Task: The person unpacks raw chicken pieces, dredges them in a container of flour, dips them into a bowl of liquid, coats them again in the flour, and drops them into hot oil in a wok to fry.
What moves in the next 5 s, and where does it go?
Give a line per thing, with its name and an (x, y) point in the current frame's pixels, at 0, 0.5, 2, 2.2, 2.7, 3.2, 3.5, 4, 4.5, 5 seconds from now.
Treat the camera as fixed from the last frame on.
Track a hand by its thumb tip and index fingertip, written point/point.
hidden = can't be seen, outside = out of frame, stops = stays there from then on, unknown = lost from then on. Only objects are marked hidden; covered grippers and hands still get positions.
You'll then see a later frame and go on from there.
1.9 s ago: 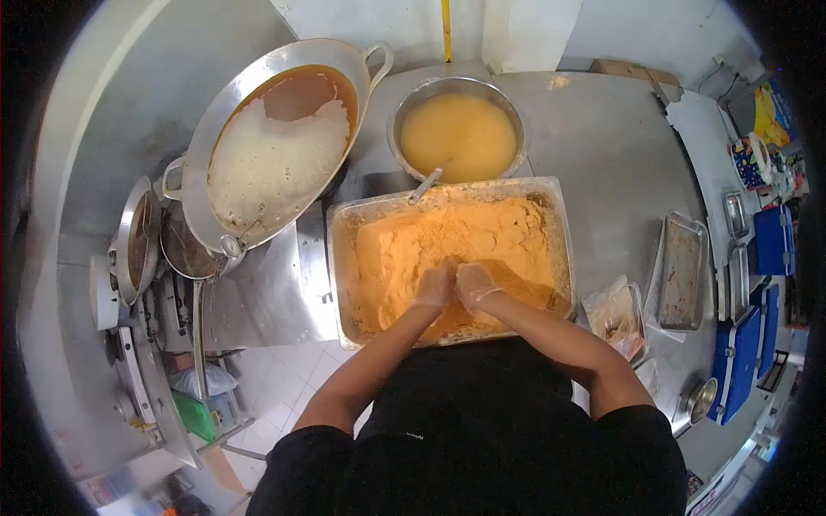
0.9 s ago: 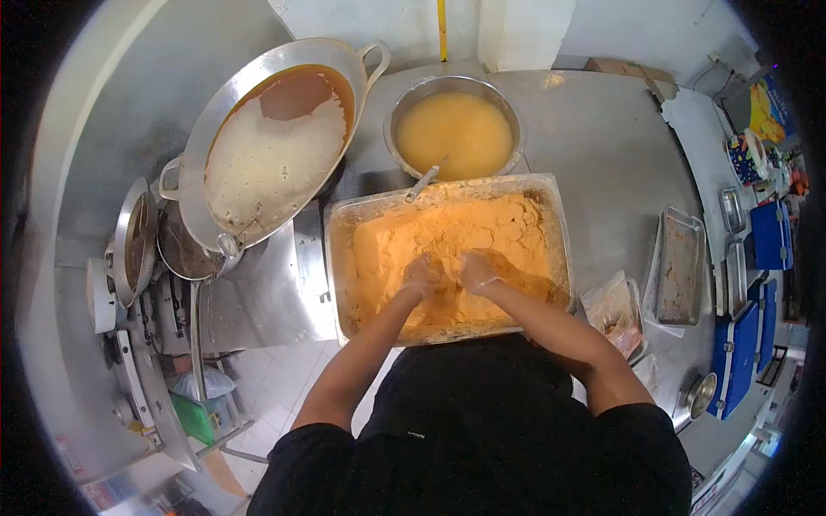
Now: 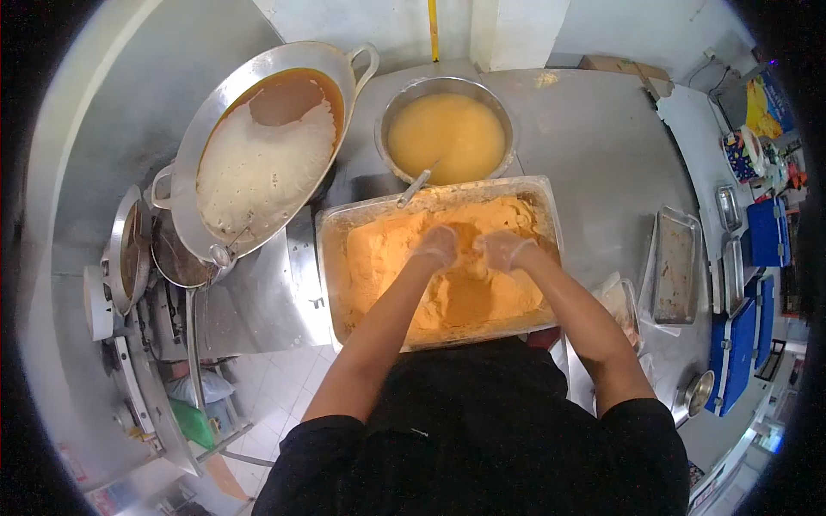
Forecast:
left hand: (452, 253)/(446, 243) (470, 280)/(457, 273) (470, 275)/(463, 275) (460, 272)/(454, 269) (425, 249)/(426, 263) (423, 246)/(442, 239) (424, 248)/(447, 242) (345, 280)/(376, 263) (235, 353)/(247, 344) (193, 351)/(193, 348)
right hand: (493, 264)/(488, 250) (477, 282)/(485, 274) (477, 272)/(478, 270) (475, 264)/(473, 260) (457, 247)/(466, 248) (406, 243)/(399, 233) (399, 255)/(398, 243) (447, 236)/(451, 230) (268, 315)/(275, 314) (203, 310)/(203, 313)

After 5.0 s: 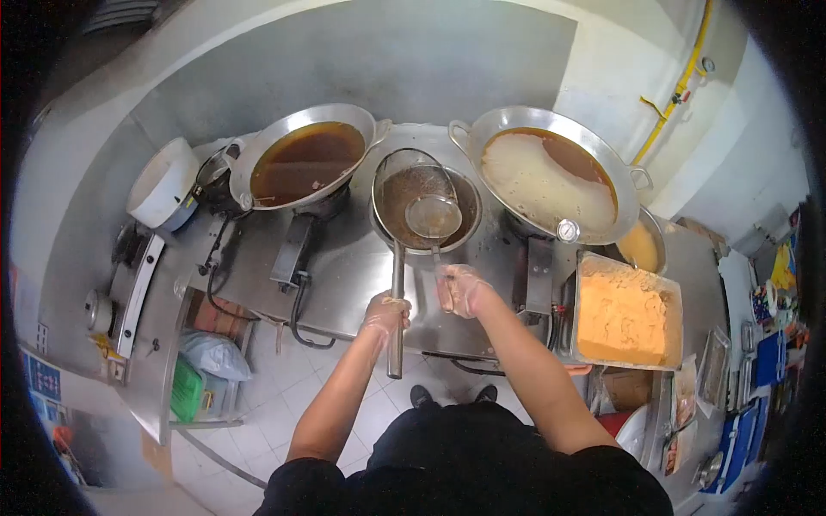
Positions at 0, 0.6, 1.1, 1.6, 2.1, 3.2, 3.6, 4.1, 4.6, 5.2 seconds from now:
small fine-mesh skimmer: (432, 218) (435, 220) (431, 191) (441, 230) (606, 140) (519, 158) (614, 150) (586, 199) (502, 152) (447, 226)
left hand: (408, 306)/(407, 301) (366, 320)/(360, 308) (377, 333)/(367, 316) (382, 332)/(383, 328) (399, 313)/(393, 306) (379, 310)/(390, 316) (320, 361)/(324, 365) (401, 315)/(404, 317) (401, 337)/(400, 333) (392, 342)/(396, 335)
right hand: (440, 270)/(436, 272) (507, 283)/(500, 257) (503, 267)/(498, 246) (538, 278)/(526, 256) (642, 195)/(642, 194) (598, 213)/(587, 199) (650, 204)/(650, 206) (609, 235)/(608, 233) (589, 210)/(575, 195) (474, 273)/(472, 258)

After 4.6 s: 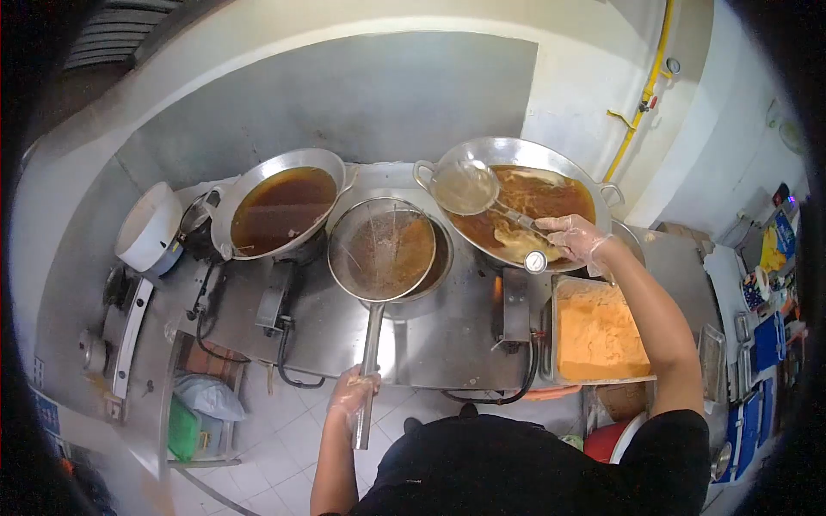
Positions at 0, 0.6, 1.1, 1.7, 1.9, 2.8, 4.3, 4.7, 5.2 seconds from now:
large long-handled mesh strainer: (381, 254) (380, 257) (395, 245) (405, 261) (413, 277) (418, 299) stops
small fine-mesh skimmer: (467, 188) (418, 267) hidden hidden hidden hidden hidden hidden hidden
left hand: (378, 377)/(378, 373) (370, 383)/(374, 376) (371, 324)/(394, 330) (409, 320)/(424, 317) (424, 339)/(435, 337) (405, 364)/(398, 365) (602, 346)/(594, 334) (597, 328)/(594, 327) (598, 326)/(586, 336)
right hand: (552, 241)/(538, 227) (447, 309)/(445, 295) (455, 295)/(443, 304) (614, 332)/(612, 329) (588, 339)/(586, 340) (611, 320)/(611, 315) (627, 346)/(626, 332) (623, 338)/(618, 328) (625, 335)/(621, 329)

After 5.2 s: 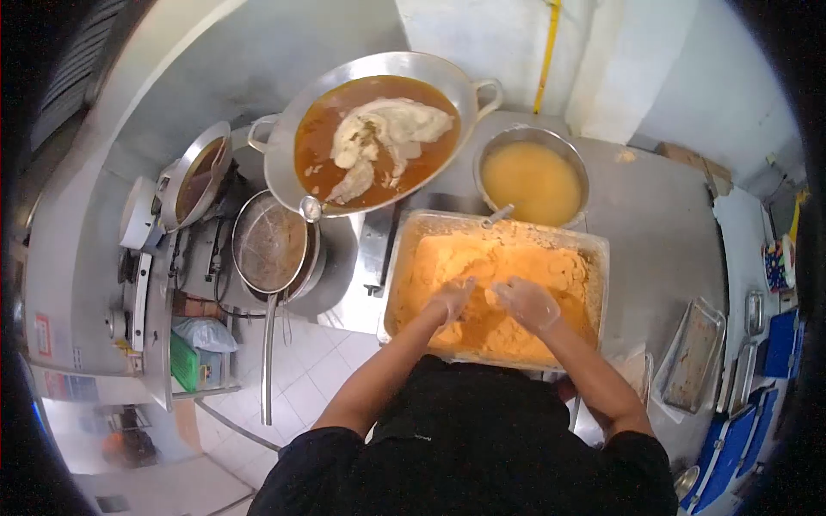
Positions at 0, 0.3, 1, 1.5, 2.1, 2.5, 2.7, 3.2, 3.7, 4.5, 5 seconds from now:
flour-coated chicken piece: (494, 297) (506, 285) (372, 169) hidden hidden hidden hidden hidden hidden hidden hidden
flour-coated chicken piece: hidden hidden hidden hidden hidden hidden hidden hidden (488, 268) (464, 190) (410, 148)
left hand: (472, 278)/(467, 287) (445, 297)/(437, 290) (432, 313)/(433, 302) (446, 325)/(444, 314) (545, 254)/(547, 259) (493, 288)/(485, 279) (474, 287)/(466, 277) (480, 277)/(469, 263) (489, 275)/(483, 270) (462, 312)/(450, 293) (454, 312)/(446, 294)
right hand: (504, 299)/(501, 289) (508, 275)/(507, 270) (376, 152)/(373, 148) (478, 169)/(479, 170) (557, 277)/(579, 263) (524, 281)/(528, 276) (526, 279)/(531, 273) (512, 291)/(513, 258) (496, 277)/(497, 263) (443, 177)/(445, 169) (402, 121)/(397, 118)

